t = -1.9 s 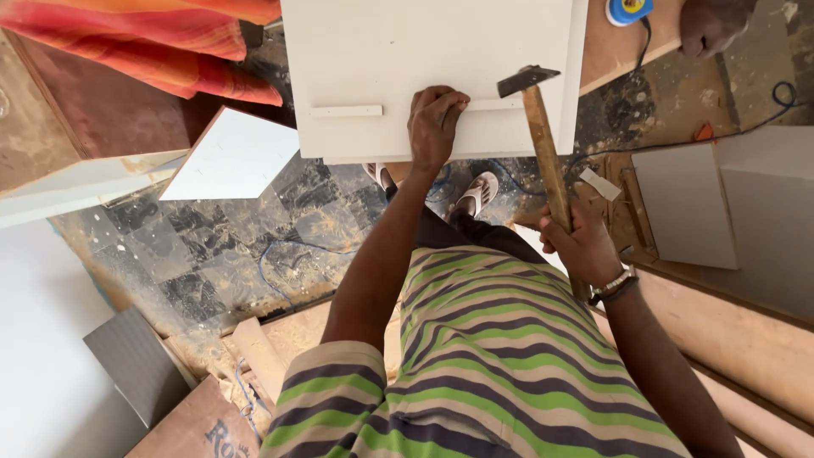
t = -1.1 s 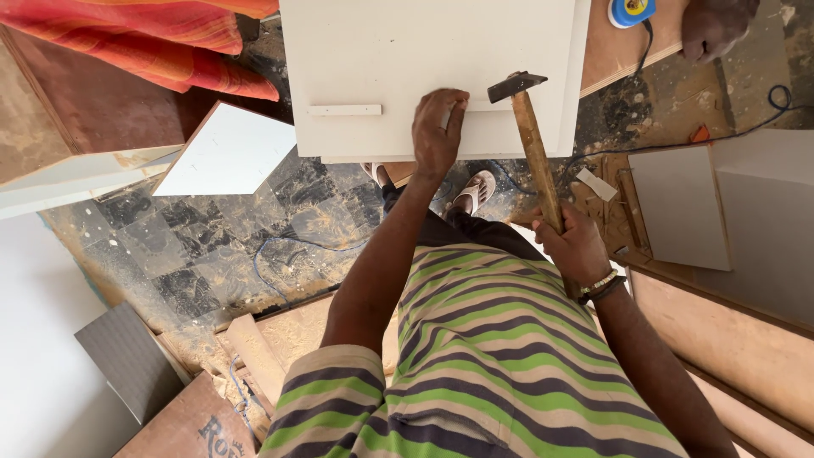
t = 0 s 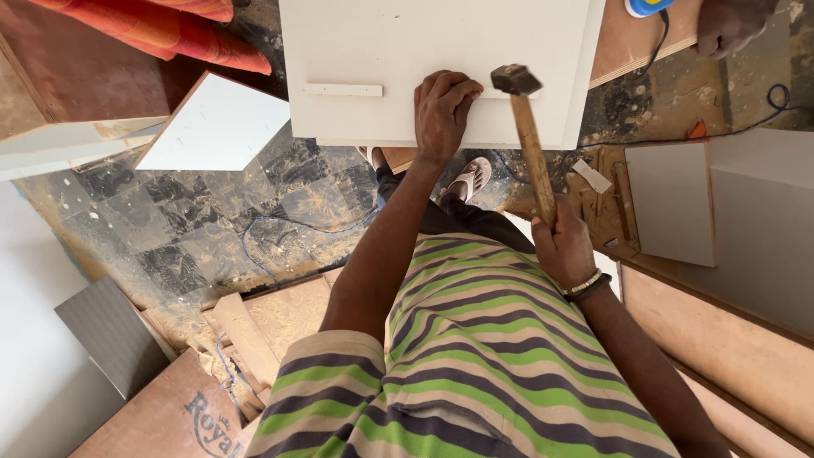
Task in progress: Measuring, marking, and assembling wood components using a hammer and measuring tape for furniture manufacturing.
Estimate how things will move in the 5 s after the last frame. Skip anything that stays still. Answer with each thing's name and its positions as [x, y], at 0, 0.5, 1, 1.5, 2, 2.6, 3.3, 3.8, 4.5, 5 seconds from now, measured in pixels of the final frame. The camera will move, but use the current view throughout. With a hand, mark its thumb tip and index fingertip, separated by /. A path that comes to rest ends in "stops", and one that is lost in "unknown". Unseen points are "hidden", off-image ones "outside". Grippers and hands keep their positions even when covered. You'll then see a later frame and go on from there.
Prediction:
wooden-handled hammer: [532, 153] [519, 156] [572, 153] [593, 157] [621, 18] hidden hidden hidden hidden hidden
blue and white tape measure: [647, 6] [647, 6] [647, 6] hidden hidden outside [701, 59] [481, 203] [455, 203] [453, 188]
left hand: [476, 91]/[476, 88] [476, 92]/[475, 85] [463, 102]/[461, 73] [460, 92]/[460, 77] [460, 100]/[460, 83] [463, 104]/[465, 85] [448, 195]/[450, 186] [481, 203]/[459, 216] [450, 133]/[440, 139] [452, 116]/[443, 125]
right hand: [537, 218]/[544, 204] [530, 216]/[535, 215] [564, 221]/[561, 210] [580, 219]/[577, 212] [609, 22]/[616, 20] [646, 24]/outside [708, 61]/[716, 42] [481, 221]/[493, 186] [457, 191]/[450, 206] [452, 177]/[444, 191]

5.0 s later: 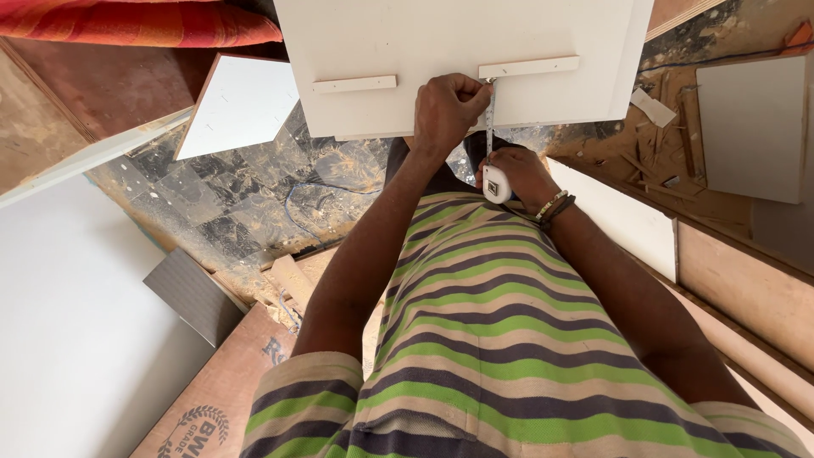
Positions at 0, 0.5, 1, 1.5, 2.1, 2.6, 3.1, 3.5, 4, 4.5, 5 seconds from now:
blue and white tape measure: [496, 183] [499, 182] [499, 180] [500, 181] [499, 181] [499, 181] [500, 182] [500, 182] [502, 184] [559, 180] [560, 176]
left hand: [490, 88]/[480, 97] [480, 75]/[486, 55] stops
right hand: [492, 153]/[482, 168] [494, 151]/[487, 166] [494, 151]/[486, 164] [493, 152]/[487, 165] [492, 153]/[486, 167] [492, 153]/[486, 167] [493, 154]/[486, 167] [493, 152]/[487, 166] [495, 152]/[488, 166] [555, 151]/[547, 162] [556, 146]/[545, 159]

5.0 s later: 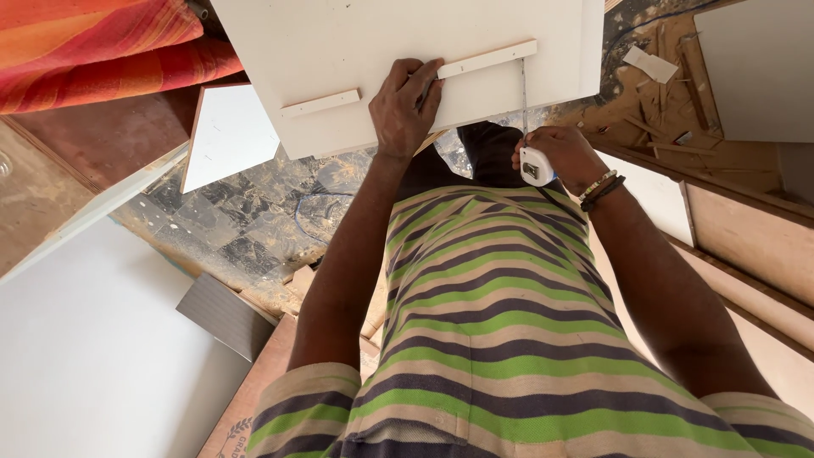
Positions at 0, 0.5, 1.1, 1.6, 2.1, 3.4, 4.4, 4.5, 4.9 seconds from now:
wooden-handled hammer: hidden hidden hidden outside [529, 129] [512, 117] [510, 118] [519, 101] [517, 99]
blue and white tape measure: [535, 167] [563, 171] outside stops
left hand: [443, 79]/[437, 61] [443, 80]/[438, 60] [437, 84]/[434, 65] [437, 88]/[434, 71] stops
right hand: [528, 137]/[520, 151] [559, 133]/[553, 149] outside outside [541, 175]/[548, 164] [539, 154]/[550, 150] [531, 156]/[541, 155] [530, 149]/[540, 142] [520, 149]/[532, 154]

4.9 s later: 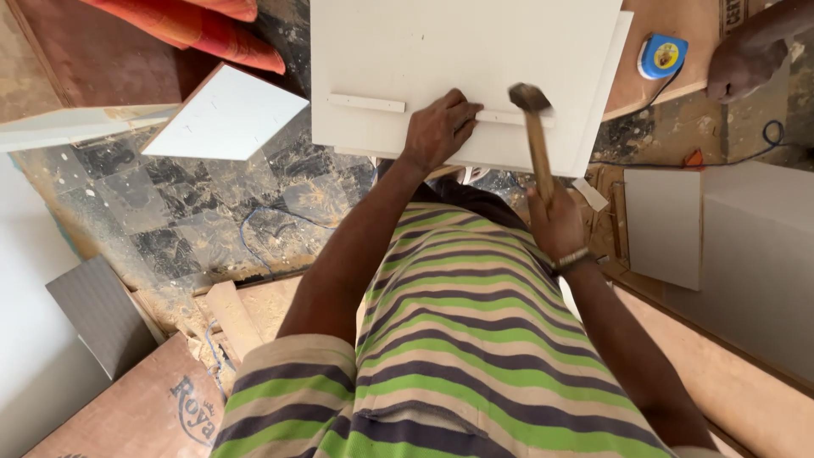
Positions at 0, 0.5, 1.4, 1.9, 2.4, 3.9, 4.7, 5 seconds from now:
wooden-handled hammer: [538, 150] [526, 172] [562, 155] [583, 81] [569, 65] [631, 54] stops
white panel with two strips: [458, 74] [458, 74] [458, 74] [458, 74] [458, 74] [475, 68] [249, 149] [179, 219]
left hand: [475, 122]/[478, 112] [475, 121]/[478, 108] [475, 119]/[475, 112] [473, 177]/[444, 102] [470, 177]/[443, 101] [361, 84]/[351, 93] [138, 166]/[168, 163] [157, 221]/[108, 214]
right hand: [531, 193]/[536, 201] [536, 202]/[539, 198] [556, 192]/[565, 193] [604, 122]/[598, 131] [595, 76]/[603, 104] [581, 66]/[621, 63] [435, 115]/[441, 106] [267, 216]/[289, 188]

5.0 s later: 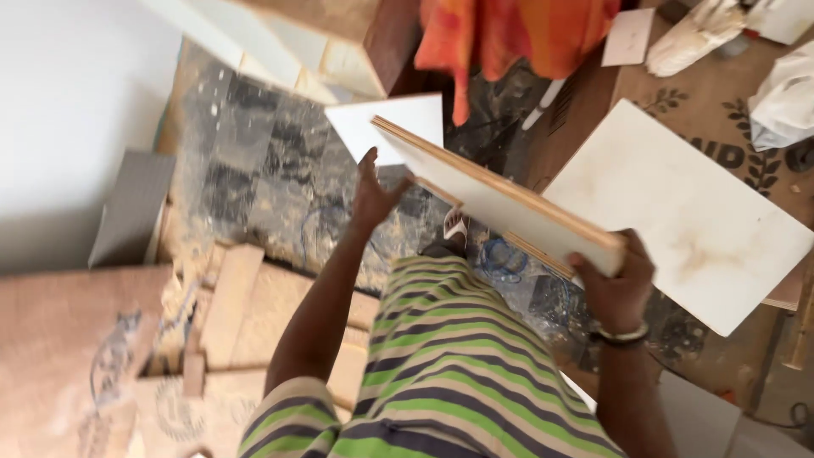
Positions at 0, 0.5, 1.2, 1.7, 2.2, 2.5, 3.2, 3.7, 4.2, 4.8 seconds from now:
white panel with two strips: [496, 204] [429, 222] outside outside outside outside outside outside outside hidden
plain white panel with brown stain: [680, 216] [680, 216] [680, 216] [680, 216] [680, 216] [680, 216] [796, 155] [738, 135] outside [768, 158]
left hand: [414, 180]/[372, 148] [426, 227]/[430, 176] outside [215, 61]/[229, 76] [143, 87]/[126, 90] [287, 82]/[264, 92] [599, 179]/[577, 176] [605, 175]/[575, 174] outside/[803, 141] outside
right hand: [571, 248]/[594, 238] [485, 259]/[502, 256] [254, 50]/[270, 56] [286, 31]/[289, 41] [436, 158]/[438, 154] [585, 249]/[583, 248] [773, 256]/[776, 269] outside outside/[779, 194] outside

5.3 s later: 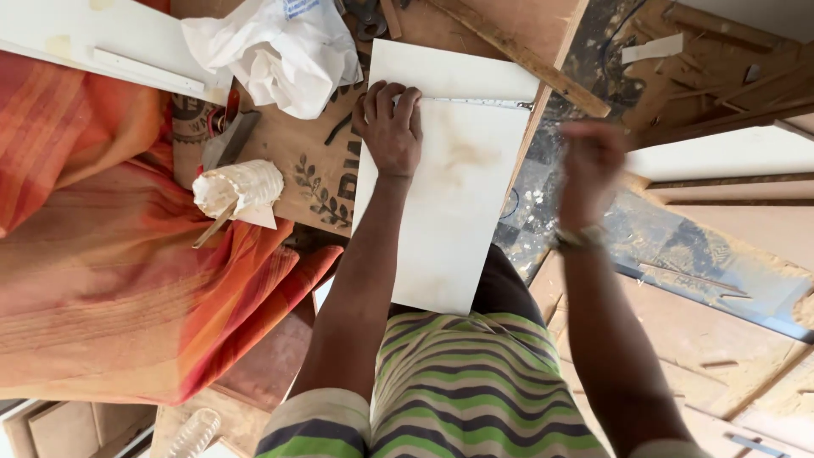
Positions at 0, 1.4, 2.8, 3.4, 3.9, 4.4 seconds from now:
blue and white tape measure: [410, 100] [401, 75] [406, 87] [381, 308] [383, 311] [383, 314]
pink pen: hidden [534, 105] [583, 247] [522, 322] [499, 304] [482, 317]
left hand: [418, 98]/[417, 92] [413, 78]/[408, 69] [414, 85]/[410, 79] [389, 296]/[388, 292] [390, 299]/[388, 295] [392, 304]/[390, 299]
right hand: [573, 131]/[574, 133] [510, 91]/[507, 89] [546, 244]/[545, 244] [492, 319]/[494, 316] [470, 305]/[472, 303] [458, 307]/[462, 308]

